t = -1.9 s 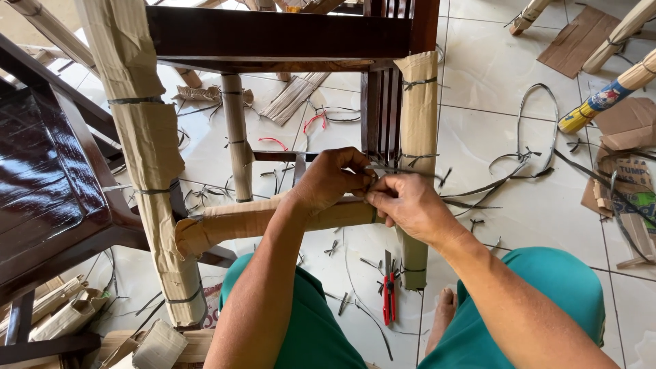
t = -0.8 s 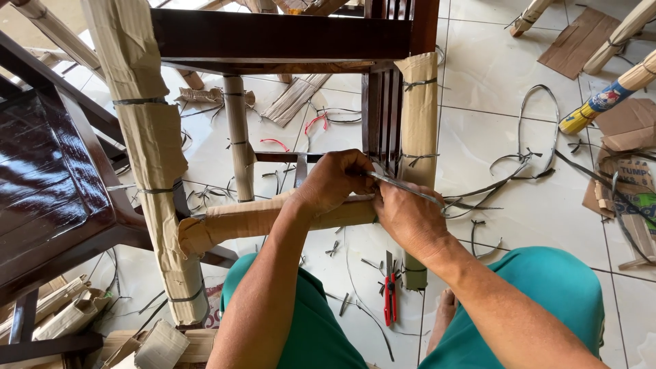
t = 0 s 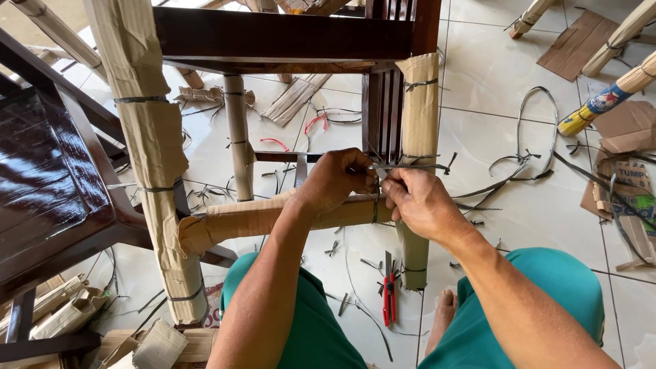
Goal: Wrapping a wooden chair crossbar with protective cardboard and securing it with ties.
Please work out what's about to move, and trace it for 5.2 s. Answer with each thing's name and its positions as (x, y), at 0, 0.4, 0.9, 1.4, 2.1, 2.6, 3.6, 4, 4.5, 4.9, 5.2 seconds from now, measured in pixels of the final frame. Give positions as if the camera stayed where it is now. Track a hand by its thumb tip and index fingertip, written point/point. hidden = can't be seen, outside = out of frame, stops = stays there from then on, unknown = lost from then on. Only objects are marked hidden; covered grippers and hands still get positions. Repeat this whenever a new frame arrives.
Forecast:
left hand: (370, 181)/(371, 170) (362, 180)/(367, 172) (368, 183)/(372, 170) (370, 175)/(369, 178) (373, 195)/(370, 175) (371, 195)/(374, 177) (368, 191)/(369, 175) (371, 191)/(372, 174) (371, 192)/(371, 174) (370, 193)/(368, 177) (361, 184)/(363, 172)
right hand: (389, 185)/(383, 193) (392, 193)/(384, 206) (395, 179)/(388, 187) (384, 183)/(381, 191) (383, 195)/(380, 188) (384, 195)/(380, 176) (380, 198)/(391, 199) (383, 193)/(377, 187) (382, 197)/(383, 184) (389, 199)/(386, 192) (391, 203)/(384, 200)

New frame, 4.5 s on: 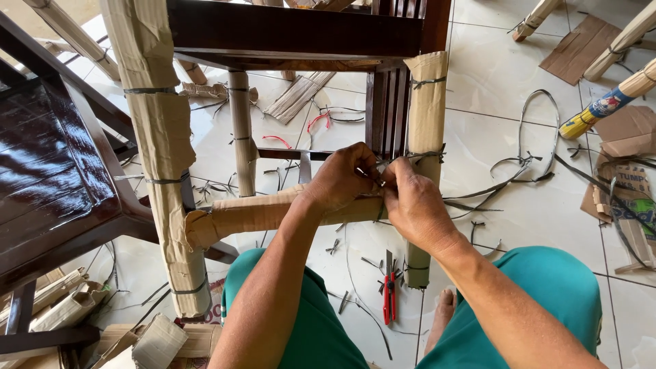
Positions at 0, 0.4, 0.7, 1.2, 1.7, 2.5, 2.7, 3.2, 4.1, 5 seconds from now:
black plastic tie strip: (390, 161) (390, 163) (386, 162) (385, 160) (387, 161) (393, 162) (392, 161) (386, 157) (364, 157) (383, 194)
left hand: (375, 188)/(375, 171) (374, 189)/(372, 174) (365, 180)/(367, 168) (367, 182)/(367, 169) (372, 183)/(373, 169) (376, 194)/(381, 171) (372, 187)/(380, 167) (364, 178)/(368, 166) (356, 140)/(366, 153) (373, 164)/(380, 174)
right hand: (386, 193)/(388, 180) (392, 196)/(389, 189) (394, 199)/(387, 196) (386, 201)/(384, 194) (390, 194)/(389, 187) (391, 191)/(387, 183) (393, 186)/(387, 178) (394, 193)/(387, 192) (386, 194)/(386, 205) (391, 209)/(390, 220)

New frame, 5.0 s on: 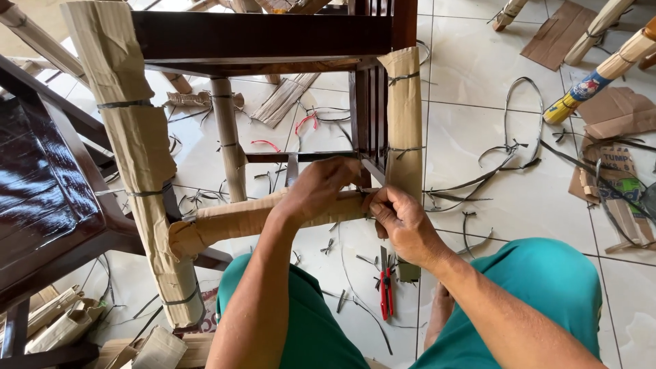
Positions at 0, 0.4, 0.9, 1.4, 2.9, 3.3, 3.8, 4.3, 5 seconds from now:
left hand: (350, 162)/(360, 171) (360, 185)/(368, 184) (364, 193)/(368, 193) (363, 183)/(362, 186) (354, 192)/(360, 188) (353, 193)/(354, 195) (353, 203)/(359, 208) (369, 200)/(349, 198) (350, 186)/(350, 188)
right hand: (373, 205)/(373, 216) (377, 195)/(379, 205) (375, 185)/(377, 189) (374, 193)/(376, 193) (376, 197)/(365, 193) (380, 184)/(374, 185) (365, 160)/(361, 158) (349, 166)/(360, 170) (362, 192)/(363, 191)

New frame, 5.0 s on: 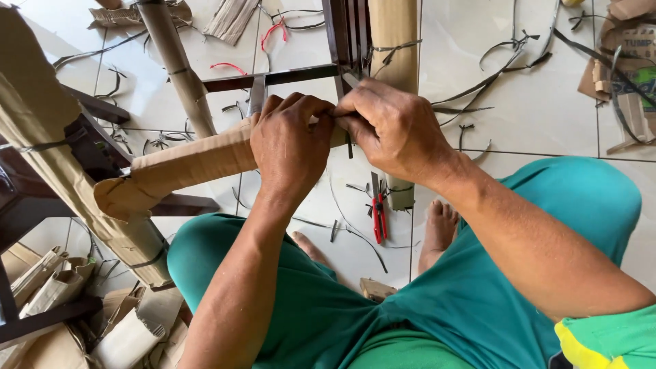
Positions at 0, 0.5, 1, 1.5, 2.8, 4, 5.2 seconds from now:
black plastic tie strip: (338, 116) (352, 134) (348, 170) (369, 83) (278, 61) (188, 111) (160, 174)
red utility knife: (378, 211) (378, 211) (378, 211) (373, 214) (354, 193) (319, 239) (308, 293)
left hand: (329, 112)/(329, 115) (327, 115)/(328, 117) (319, 117)/(325, 115) (328, 113)/(320, 118) (314, 101)/(314, 110) (258, 159)/(264, 166) (147, 205)/(167, 242)
right hand: (343, 117)/(344, 116) (380, 147)/(371, 140) (356, 235)/(352, 229) (375, 216)/(387, 216) (347, 209)/(347, 204) (322, 246)/(324, 242) (209, 205)/(220, 193)

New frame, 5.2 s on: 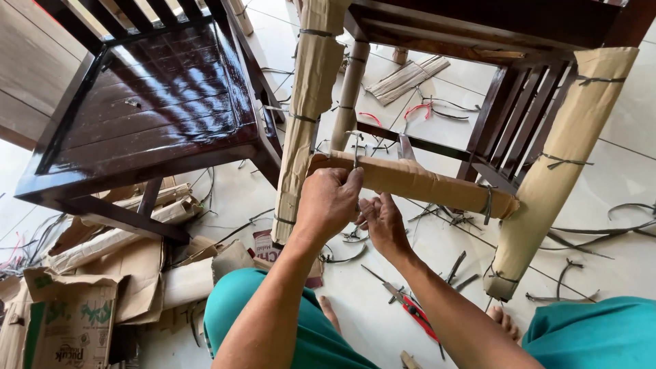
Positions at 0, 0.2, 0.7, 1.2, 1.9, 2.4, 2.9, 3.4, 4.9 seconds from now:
black plastic tie strip: (356, 160) (356, 157) (350, 169) (351, 171) (349, 162) (347, 185) (343, 172) (335, 166) (338, 166)
brown cardboard sleeve: (410, 181) (410, 181) (410, 181) (420, 184) (418, 183) (423, 185) (417, 183) stops
left hand: (361, 175)/(357, 205) (361, 172)/(358, 203) (354, 169)/(357, 193) (362, 203)/(363, 214) (349, 207)/(325, 198) (347, 199)/(353, 209) (339, 175)/(342, 183) (334, 171)/(336, 174) (343, 164)/(337, 170)
right hand: (361, 197)/(365, 193) (357, 200)/(357, 194) (356, 179)/(341, 154) (356, 158)/(353, 155) (351, 144)/(357, 156) (351, 148)/(351, 148) (344, 149)/(347, 150) (332, 150)/(337, 154) (338, 152)/(345, 160)

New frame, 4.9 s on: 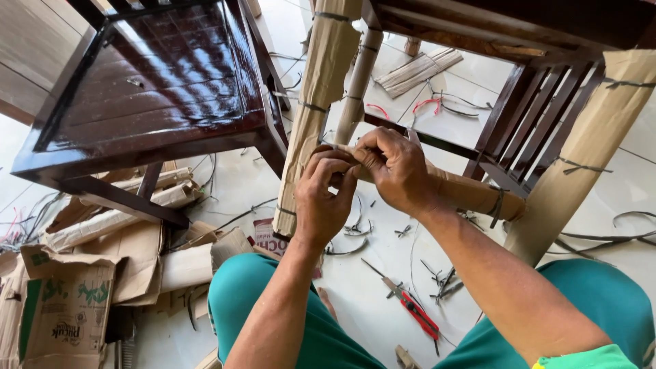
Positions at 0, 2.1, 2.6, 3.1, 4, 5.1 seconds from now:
brown cardboard sleeve: (436, 184) (370, 136) hidden hidden hidden hidden
left hand: (357, 162)/(350, 168) (372, 263)/(360, 252) (350, 263)/(355, 260) (264, 318)/(250, 321) outside (215, 350)/(221, 343)

